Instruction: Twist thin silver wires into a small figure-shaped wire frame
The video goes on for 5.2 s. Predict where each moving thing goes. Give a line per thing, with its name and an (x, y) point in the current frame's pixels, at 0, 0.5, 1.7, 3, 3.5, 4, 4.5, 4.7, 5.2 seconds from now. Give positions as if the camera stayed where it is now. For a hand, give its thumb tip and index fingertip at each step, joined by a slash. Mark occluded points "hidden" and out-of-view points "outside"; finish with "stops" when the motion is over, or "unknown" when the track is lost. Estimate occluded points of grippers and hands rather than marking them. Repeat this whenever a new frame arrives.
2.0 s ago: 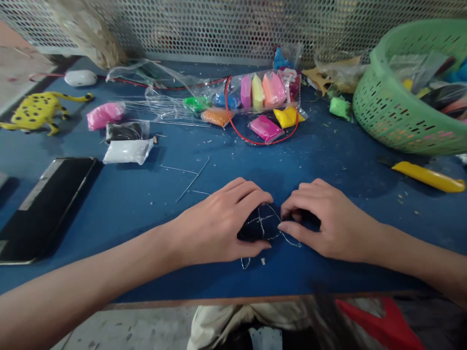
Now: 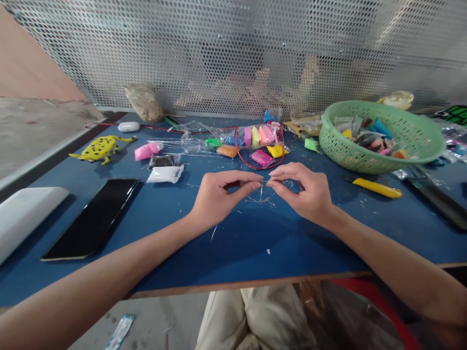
figure-shaped silver wire frame: (261, 193) (261, 200) (261, 207) (264, 219) (265, 208) (263, 189) (264, 192) (263, 194) (265, 190)
left hand: (260, 185)/(261, 181) (257, 191)/(263, 185) (252, 192)/(257, 195) (246, 202)/(264, 207) (254, 197)/(262, 197) (268, 217)/(265, 169) (264, 211)/(268, 176) (262, 210)/(270, 178) (262, 205)/(268, 173)
right hand: (272, 183)/(271, 178) (269, 187)/(265, 189) (268, 194)/(264, 198) (266, 197)/(263, 204) (270, 195)/(264, 198) (275, 175)/(272, 179) (274, 176)/(270, 181) (273, 178)/(269, 183) (278, 171)/(268, 168)

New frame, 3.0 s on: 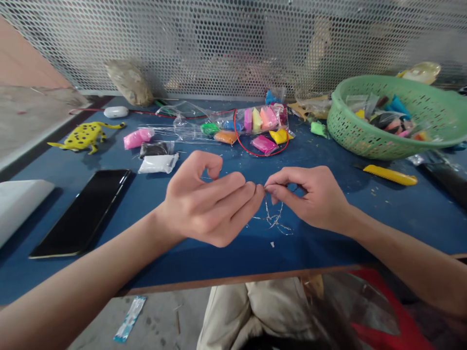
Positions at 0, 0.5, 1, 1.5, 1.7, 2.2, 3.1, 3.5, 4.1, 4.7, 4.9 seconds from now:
figure-shaped silver wire frame: (269, 212) (269, 200) (266, 178) (267, 182) (266, 183) (268, 179) (266, 173) (265, 170) (265, 175) (263, 178) (263, 180)
left hand: (247, 194)/(268, 198) (257, 187)/(266, 187) (272, 209)/(269, 155) (267, 203)/(272, 162) (265, 201)/(274, 165) (265, 196)/(272, 159) (265, 197)/(271, 149) (262, 191)/(267, 148) (263, 198)/(270, 156) (261, 202)/(271, 157) (262, 206)/(272, 157)
right hand: (271, 188)/(267, 195) (275, 184)/(267, 188) (280, 162)/(276, 167) (280, 163)/(274, 168) (278, 165)/(273, 171) (285, 156)/(272, 153) (279, 165)/(273, 175) (279, 164)/(273, 173) (278, 168)/(275, 183) (276, 172)/(275, 189) (275, 173)/(274, 189)

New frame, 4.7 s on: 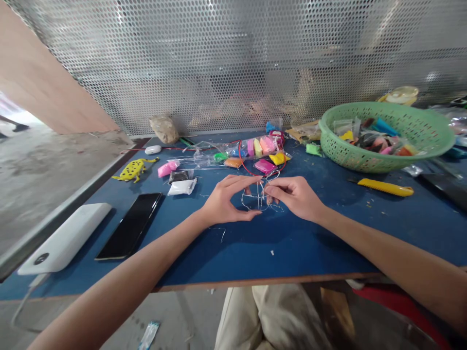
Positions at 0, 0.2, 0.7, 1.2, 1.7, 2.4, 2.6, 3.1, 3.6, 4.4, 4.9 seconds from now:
figure-shaped silver wire frame: (259, 194) (259, 196) (261, 190) (263, 190) (266, 188) (263, 192) (262, 189) (260, 196) (260, 196) (258, 206) (258, 207)
left hand: (259, 213)/(263, 179) (260, 216)/(264, 179) (258, 216)/(259, 170) (257, 208)/(259, 172) (254, 204)/(256, 178) (251, 196)/(255, 194) (251, 186)/(252, 193) (248, 189)/(246, 201) (247, 193)/(248, 194) (252, 208)/(252, 211) (251, 212)/(254, 197)
right hand: (266, 190)/(269, 203) (266, 190)/(268, 203) (267, 186)/(267, 193) (268, 184)/(267, 192) (270, 183)/(265, 190) (270, 189)/(264, 191) (269, 183)/(265, 187) (276, 176)/(281, 189) (276, 177)/(276, 186) (276, 202)/(273, 203) (273, 209)/(273, 208)

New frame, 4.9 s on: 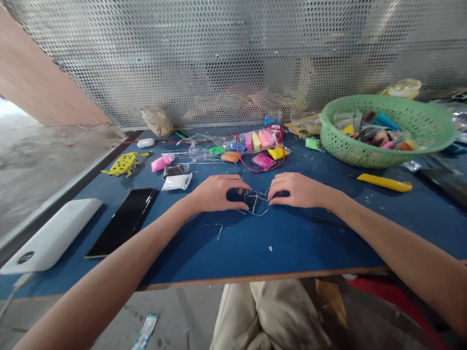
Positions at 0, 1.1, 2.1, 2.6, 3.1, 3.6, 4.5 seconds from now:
left hand: (248, 208)/(252, 192) (249, 209)/(252, 195) (239, 193)/(241, 195) (237, 207)/(238, 205) (240, 198)/(242, 195) (215, 207)/(213, 202) (217, 165)/(217, 165)
right hand: (271, 205)/(271, 204) (270, 205)/(273, 206) (270, 211)/(270, 202) (273, 194)/(278, 193) (275, 188)/(278, 189) (276, 188)/(277, 190) (276, 190)/(276, 193)

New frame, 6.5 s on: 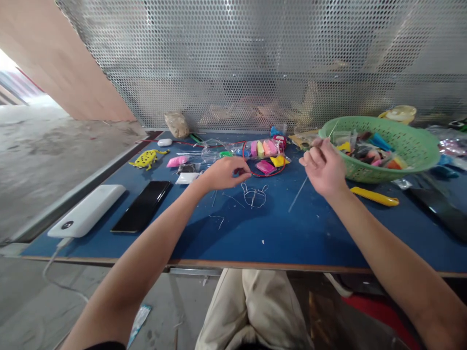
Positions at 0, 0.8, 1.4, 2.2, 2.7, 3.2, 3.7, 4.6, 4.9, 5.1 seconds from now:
figure-shaped silver wire frame: (254, 197) (258, 167) (256, 165) (270, 174) (276, 177) (274, 178) (258, 169) (270, 180) (270, 182) (271, 184)
long straight silver wire: (312, 168) (299, 187) (303, 182) (299, 167) (302, 156) (295, 153) (294, 152) (265, 174) (252, 178) (249, 182)
left hand: (251, 177)/(252, 179) (247, 160)/(247, 159) (245, 154)/(243, 156) (266, 175)/(270, 172) (270, 176)/(271, 174) (268, 169)/(271, 171) (252, 157)/(256, 159) (267, 173)/(270, 168) (264, 176)/(268, 171) (265, 177)/(268, 173)
right hand: (329, 136)/(306, 148) (280, 161)/(280, 168) (285, 160)/(283, 164) (280, 165)/(280, 172) (286, 158)/(284, 165) (295, 153)/(285, 159) (289, 162)/(287, 170) (278, 173)/(277, 179) stops

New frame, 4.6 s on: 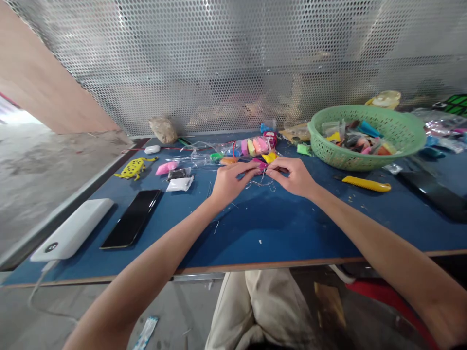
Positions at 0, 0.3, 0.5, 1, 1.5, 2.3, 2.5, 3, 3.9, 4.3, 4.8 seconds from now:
long straight silver wire: (255, 173) (243, 179) (240, 183) (242, 182) (234, 199) (235, 202) (236, 189) (238, 180) (235, 173) hidden hidden
left hand: (257, 172)/(260, 166) (255, 176)/(259, 169) (256, 177)/(259, 172) (258, 172)/(258, 171) (252, 171)/(257, 168) (254, 170)/(256, 167) (256, 170)/(258, 167) (258, 171)/(258, 167) (259, 171)/(262, 178) (258, 173)/(257, 172) (254, 172)/(258, 169)

